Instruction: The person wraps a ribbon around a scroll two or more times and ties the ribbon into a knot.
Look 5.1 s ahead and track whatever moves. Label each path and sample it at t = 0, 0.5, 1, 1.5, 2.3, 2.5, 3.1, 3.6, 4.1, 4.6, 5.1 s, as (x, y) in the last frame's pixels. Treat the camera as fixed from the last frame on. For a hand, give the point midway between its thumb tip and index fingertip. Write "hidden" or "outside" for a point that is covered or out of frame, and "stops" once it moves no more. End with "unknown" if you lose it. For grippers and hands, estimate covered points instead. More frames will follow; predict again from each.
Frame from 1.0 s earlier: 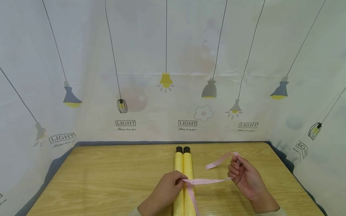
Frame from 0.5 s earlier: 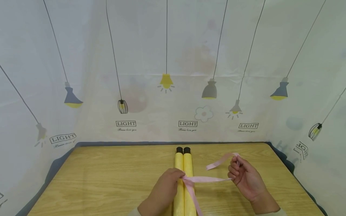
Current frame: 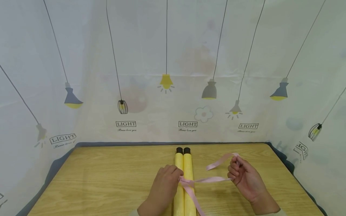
pink ribbon: (189, 182) (189, 183) (188, 184) (186, 183) (178, 182) (175, 182) (174, 182) (173, 184) (173, 186) (178, 188) (175, 187)
yellow scroll with black ends: (184, 184) (184, 184) (184, 184) (184, 184) (184, 184) (176, 183) (173, 183) (172, 184) stops
left hand: (180, 173) (185, 175) (179, 176) (160, 160) (134, 152) (135, 149) (125, 155) (117, 167) (116, 180) stops
right hand: (233, 155) (233, 156) (233, 156) (235, 155) (242, 158) (242, 159) (247, 159) (250, 161) (253, 163) (258, 164) (256, 164)

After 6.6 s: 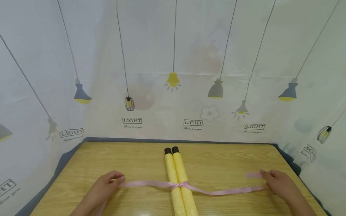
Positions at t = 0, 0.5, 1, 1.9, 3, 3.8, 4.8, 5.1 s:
left hand: (129, 173) (160, 167) (172, 177) (166, 184) (158, 176) (155, 178) (156, 176) (160, 173)
right hand: (254, 170) (211, 164) (195, 171) (196, 187) (209, 164) (211, 166) stops

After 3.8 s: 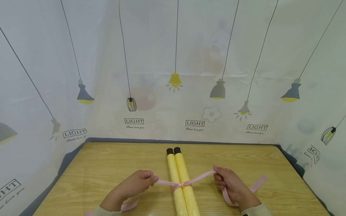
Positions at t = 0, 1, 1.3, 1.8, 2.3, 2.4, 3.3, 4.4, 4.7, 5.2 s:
left hand: (157, 179) (158, 176) (162, 174) (164, 168) (168, 165) (169, 164) (173, 168) (178, 169) stops
right hand: (213, 167) (214, 167) (214, 165) (213, 163) (211, 163) (211, 164) (209, 164) (204, 160) (199, 157) (190, 159)

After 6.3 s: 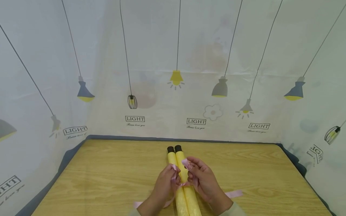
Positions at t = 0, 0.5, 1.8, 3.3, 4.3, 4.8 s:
pink ribbon: (183, 182) (184, 176) stops
left hand: (179, 166) (185, 169) (188, 173) (184, 167) (185, 171) (184, 173)
right hand: (187, 160) (187, 162) (186, 169) stops

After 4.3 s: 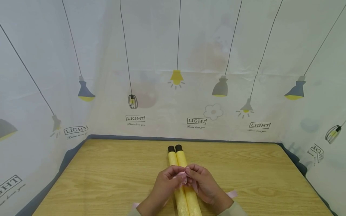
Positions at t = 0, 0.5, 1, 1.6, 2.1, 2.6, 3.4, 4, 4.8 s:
pink ribbon: (183, 176) (183, 175) (183, 174) (183, 176) (182, 177) (182, 180) (182, 183) stops
left hand: (186, 170) (185, 172) (186, 171) (182, 168) (177, 170) (172, 174) (166, 178) (161, 180) (158, 181)
right hand: (186, 167) (186, 168) (186, 168) (186, 168) (188, 171) (194, 175) (205, 177) (210, 179) (211, 180)

